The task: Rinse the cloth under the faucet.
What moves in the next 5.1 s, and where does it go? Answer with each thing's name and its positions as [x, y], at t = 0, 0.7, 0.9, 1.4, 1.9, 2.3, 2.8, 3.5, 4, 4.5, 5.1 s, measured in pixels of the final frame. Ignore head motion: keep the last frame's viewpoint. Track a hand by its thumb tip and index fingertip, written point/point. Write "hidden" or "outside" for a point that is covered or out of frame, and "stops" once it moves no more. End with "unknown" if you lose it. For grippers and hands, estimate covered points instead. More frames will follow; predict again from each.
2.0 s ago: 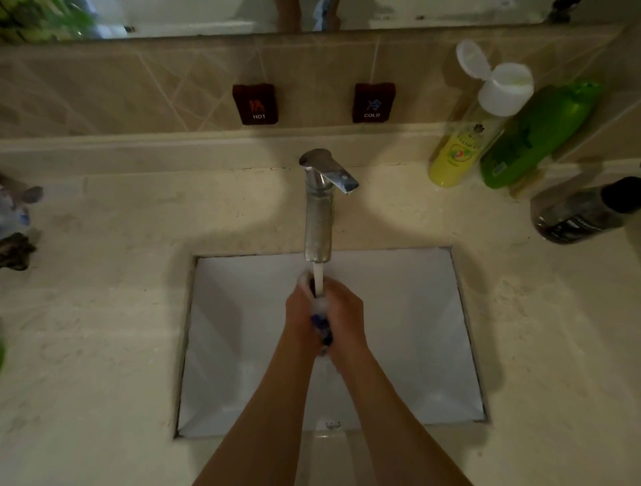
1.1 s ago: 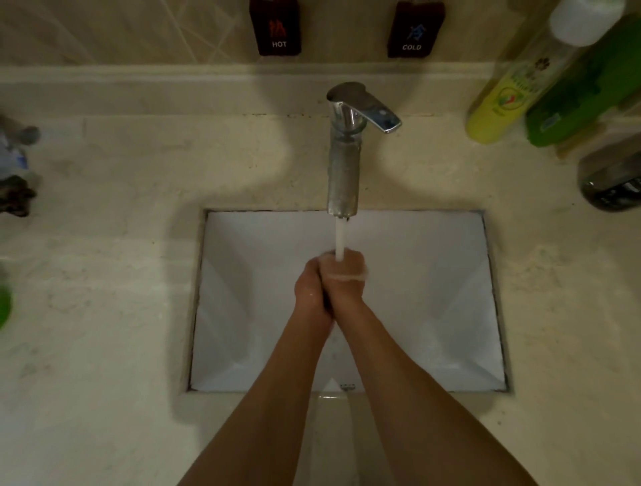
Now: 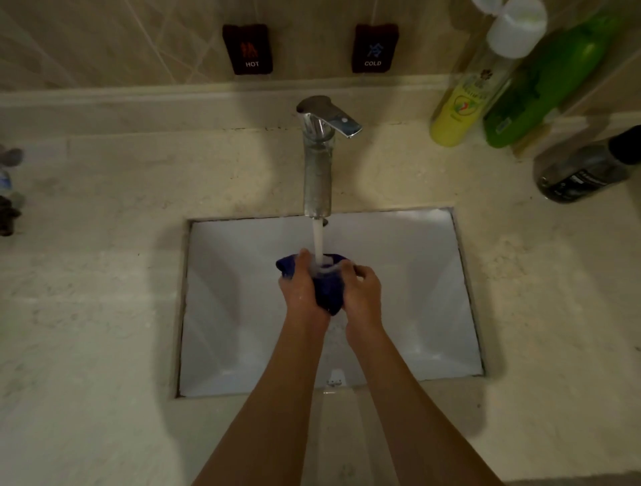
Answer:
blue cloth: [324, 283] [320, 272] [319, 279] [309, 258] [328, 277] [305, 285] [316, 283] [308, 262] [315, 274] [321, 286] [331, 271]
left hand: [309, 252]/[315, 260] [308, 254]/[315, 254] [306, 246]/[317, 248] [299, 254]/[311, 256] [311, 255]/[322, 261] [287, 271]/[293, 272] [303, 252]/[322, 256] [319, 250]/[316, 256] [311, 245]/[324, 255] [304, 257]/[315, 271] [315, 246]/[322, 262]
right hand: [345, 261]/[342, 266] [320, 266]/[315, 255] [317, 270]/[314, 241] [309, 253]/[310, 260] [322, 258]/[313, 260] [308, 254]/[296, 267] [325, 252]/[315, 256] [320, 247]/[311, 254] [302, 243]/[310, 251] [315, 263]/[306, 267] [308, 254]/[305, 258]

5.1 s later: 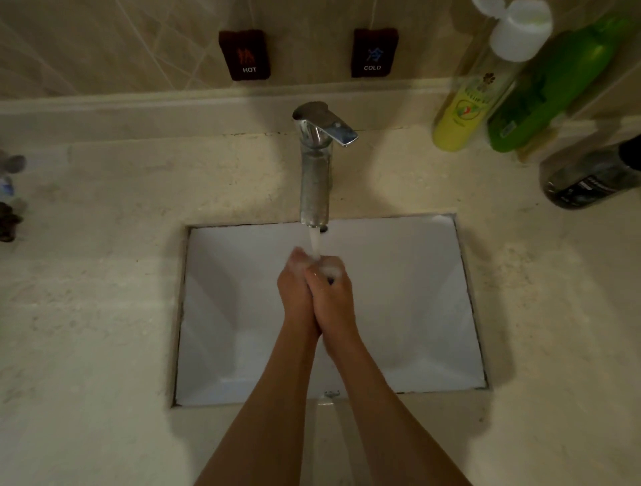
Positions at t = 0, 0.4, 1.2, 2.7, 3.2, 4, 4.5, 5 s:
blue cloth: [330, 280] [322, 288] [318, 292] hidden [317, 276] [318, 287] stops
left hand: [313, 254]/[320, 270] [306, 261]/[318, 271] [307, 268]/[316, 276] [304, 257]/[315, 264] [302, 245]/[309, 251] [307, 260]/[314, 262] [304, 258]/[309, 267] [312, 252]/[326, 258]
right hand: [306, 262]/[303, 266] [321, 265]/[311, 272] [312, 256]/[305, 265] [303, 247]/[304, 257] [321, 250]/[303, 254] [310, 276]/[304, 267] [314, 259]/[298, 267] [306, 240]/[307, 253]

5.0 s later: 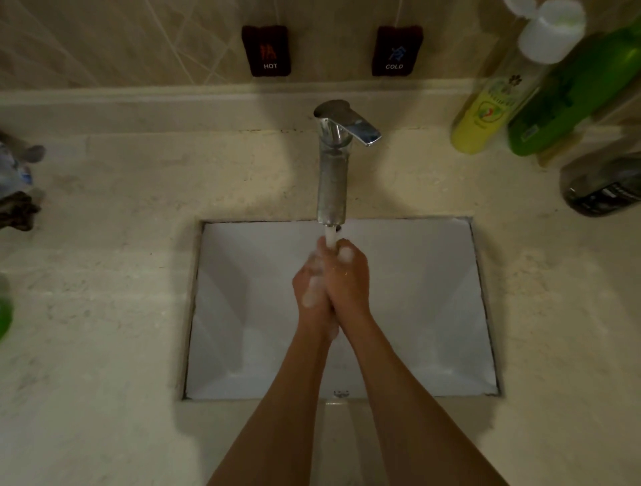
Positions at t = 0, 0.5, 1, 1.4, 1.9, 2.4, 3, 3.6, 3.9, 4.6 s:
blue cloth: [335, 285] [338, 283] [330, 294] [332, 282] [335, 283] [341, 254] [339, 271] [337, 289] hidden hidden
left hand: [326, 251]/[340, 257] [324, 245]/[326, 249] [314, 264]/[329, 274] [326, 247]/[333, 247] [330, 253]/[338, 259] [321, 260]/[339, 265] [322, 258]/[334, 265] [325, 244]/[331, 249] [321, 259]/[334, 266] [324, 251]/[335, 257]
right hand: [320, 239]/[320, 251] [336, 263]/[315, 261] [324, 256]/[316, 265] [329, 261]/[318, 258] [330, 256]/[315, 264] [318, 250]/[318, 255] [325, 248]/[320, 258] [331, 260]/[315, 259] [327, 242]/[321, 257] [316, 237]/[313, 252]

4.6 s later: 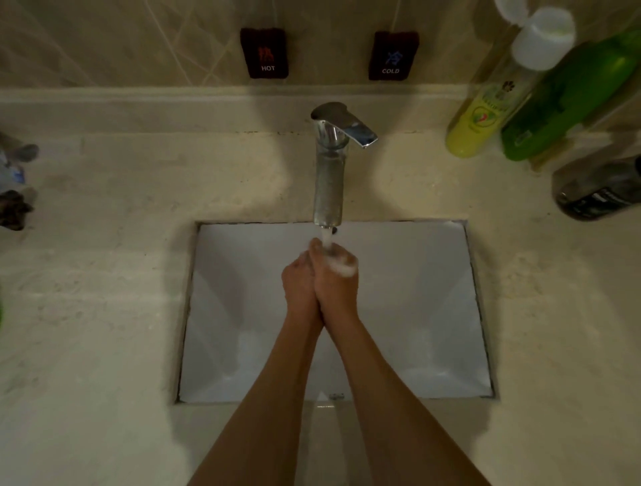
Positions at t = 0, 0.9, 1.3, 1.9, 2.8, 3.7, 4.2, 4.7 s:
blue cloth: hidden [329, 283] [318, 285] [333, 273] [320, 281] [333, 278] [342, 292] [345, 330]
chrome faucet lever: [345, 123] [345, 123] [345, 123] [345, 123] [345, 123] [350, 138] stops
left hand: [320, 253]/[331, 258] [319, 250]/[328, 261] [313, 245]/[320, 252] [318, 238]/[320, 238] [313, 250]/[322, 255] [328, 248]/[342, 251] [350, 278]/[358, 263] [328, 260]/[337, 284]
right hand: [311, 239]/[309, 253] [322, 252]/[313, 261] [314, 255]/[311, 262] [332, 253]/[316, 250] [322, 262]/[313, 260] [375, 168]/[359, 196] [348, 263]/[314, 272] [336, 275]/[313, 283]

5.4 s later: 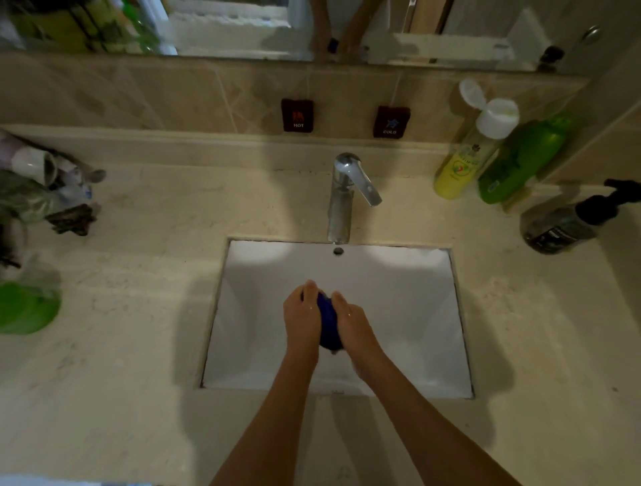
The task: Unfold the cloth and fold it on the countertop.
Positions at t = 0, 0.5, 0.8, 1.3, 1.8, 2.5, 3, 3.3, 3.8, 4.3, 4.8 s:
blue cloth: [329, 322] [272, 321] [164, 318] [40, 306] outside outside outside [3, 365] [28, 234] [117, 358] [110, 363]
left hand: [314, 286]/[325, 298] [256, 309]/[262, 285] [149, 301]/[151, 298] [32, 301]/[12, 308] outside outside outside outside outside [6, 445]/[2, 456] [44, 314]/[58, 313]
right hand: [332, 296]/[319, 316] [301, 288]/[293, 274] [191, 299]/[184, 291] [97, 274]/[63, 277] outside outside outside [40, 263]/[36, 266] [164, 266]/[145, 255] [206, 439]/[201, 438] [198, 306]/[206, 298]

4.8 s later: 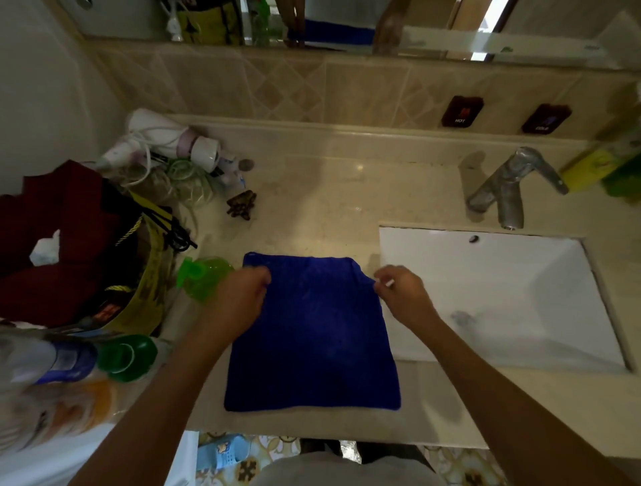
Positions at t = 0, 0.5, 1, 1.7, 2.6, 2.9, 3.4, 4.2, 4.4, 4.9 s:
blue cloth: [311, 333] [312, 332] [311, 330] [310, 361] [323, 372] [335, 371] [383, 370] [331, 367] [341, 366] [328, 347]
left hand: [257, 287]/[266, 288] [251, 255]/[255, 247] [236, 251]/[239, 250] [199, 348]/[209, 348] [377, 324]/[381, 318] [382, 331]/[386, 331] [440, 321]/[447, 320] [280, 317]/[298, 312] [342, 360]/[343, 334] [345, 368]/[341, 330]
right hand: [377, 284]/[378, 278] [372, 269]/[373, 268] [384, 256]/[379, 257] [405, 337]/[399, 337] [393, 391]/[404, 396] [393, 395]/[400, 397] [475, 397]/[482, 397] [325, 387]/[327, 383] [367, 382]/[360, 355] [361, 371]/[363, 343]

